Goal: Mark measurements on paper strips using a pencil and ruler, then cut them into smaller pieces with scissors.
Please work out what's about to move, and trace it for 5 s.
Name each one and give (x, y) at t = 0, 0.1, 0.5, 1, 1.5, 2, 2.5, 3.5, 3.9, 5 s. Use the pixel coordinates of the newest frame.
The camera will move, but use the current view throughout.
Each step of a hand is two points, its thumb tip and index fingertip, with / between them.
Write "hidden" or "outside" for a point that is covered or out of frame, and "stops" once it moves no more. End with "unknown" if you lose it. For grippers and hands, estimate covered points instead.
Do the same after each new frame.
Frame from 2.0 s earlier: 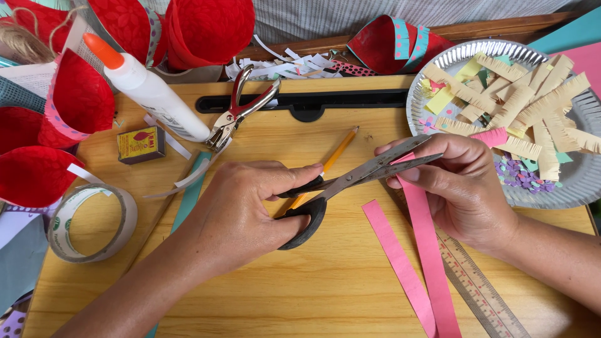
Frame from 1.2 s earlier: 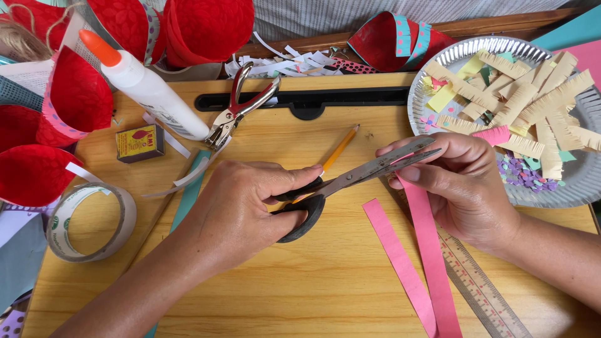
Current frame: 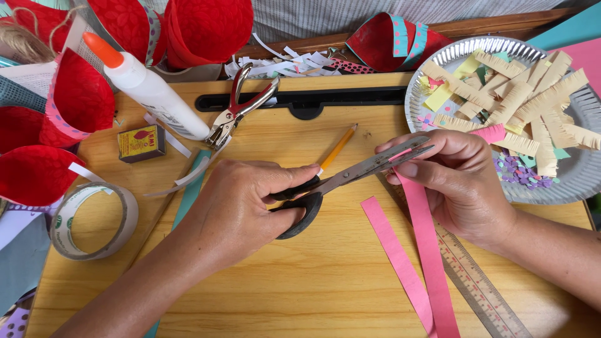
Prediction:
black-handled scissors: (339, 179) (340, 179) (343, 178) (341, 178) (342, 182) (344, 207) (340, 207) (340, 208) (339, 210) (337, 204)
pink paper strip: (426, 246) (429, 247) (431, 251) (429, 250) (432, 248) (439, 263) (436, 264) (438, 264) (438, 264) (438, 258)
left hand: (310, 206)/(319, 167) (309, 208)/(320, 165) (314, 209)/(323, 163) (311, 205)/(322, 167) (313, 220)/(323, 169) (320, 247)/(324, 197) (318, 249)/(322, 201) (315, 248)/(320, 202) (315, 250)/(319, 201) (314, 243)/(318, 198)
right hand: (402, 170)/(403, 163) (403, 171)/(405, 162) (408, 168)/(413, 162) (406, 168)/(407, 162) (405, 170)/(406, 162) (401, 189)/(404, 180) (398, 193)/(402, 182) (398, 191)/(404, 181) (400, 191)/(401, 184) (394, 184)/(397, 178)

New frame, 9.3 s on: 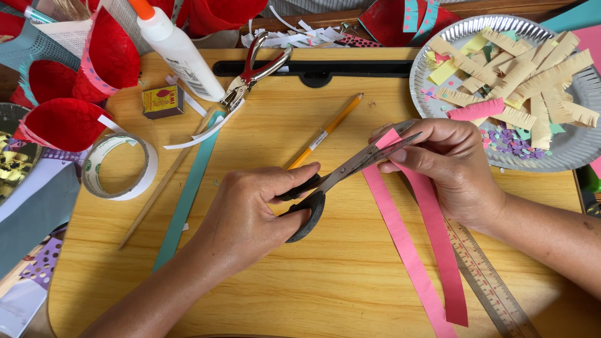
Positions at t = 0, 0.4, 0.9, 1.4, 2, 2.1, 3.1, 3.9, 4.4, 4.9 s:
pink paper strip: (436, 223) (436, 224) (437, 224) (435, 218) (435, 219) (434, 218) stops

